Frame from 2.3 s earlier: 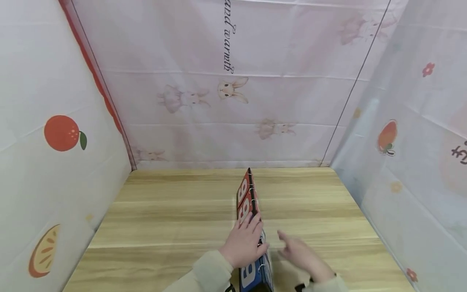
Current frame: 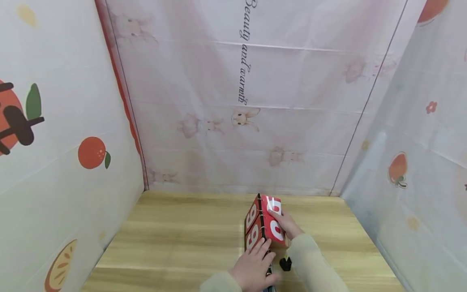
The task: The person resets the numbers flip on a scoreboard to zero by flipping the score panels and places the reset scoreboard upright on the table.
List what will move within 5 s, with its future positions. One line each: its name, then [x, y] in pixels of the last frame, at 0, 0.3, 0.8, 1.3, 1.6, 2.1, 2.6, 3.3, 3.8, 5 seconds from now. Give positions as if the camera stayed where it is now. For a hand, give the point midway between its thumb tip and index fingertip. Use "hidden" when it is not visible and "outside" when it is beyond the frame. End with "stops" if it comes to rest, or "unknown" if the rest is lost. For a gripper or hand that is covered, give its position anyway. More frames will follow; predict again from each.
right hand: [267, 210] [270, 205] [262, 193] [247, 209] [245, 211] [257, 202] [258, 208] [256, 210] [256, 212] [265, 203]

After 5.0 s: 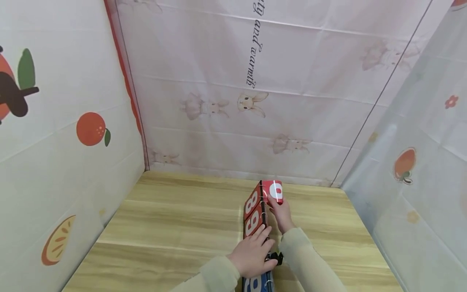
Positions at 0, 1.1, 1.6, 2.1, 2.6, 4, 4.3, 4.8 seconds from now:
right hand: [267, 193] [269, 185] [249, 196] [249, 194] [249, 197] [264, 193] [258, 196] unknown

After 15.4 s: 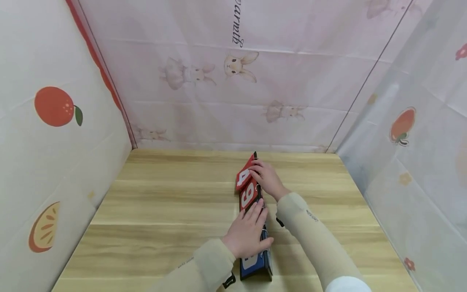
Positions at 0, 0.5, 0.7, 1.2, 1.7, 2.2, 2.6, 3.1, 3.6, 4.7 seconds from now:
right hand: [246, 170] [247, 168] [250, 166] [256, 174] [252, 174] [254, 171] [256, 170] [257, 170] [265, 166] [242, 171]

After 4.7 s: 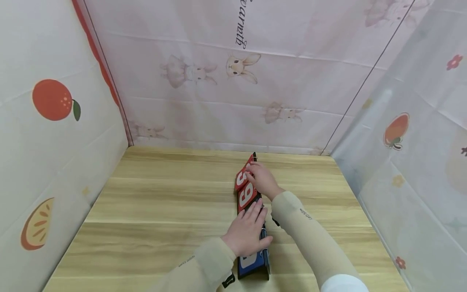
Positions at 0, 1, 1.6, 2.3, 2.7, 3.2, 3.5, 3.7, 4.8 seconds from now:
right hand: [242, 171] [251, 172] [254, 173] [267, 164] [257, 157] [244, 166] [255, 164] [257, 171] [259, 175]

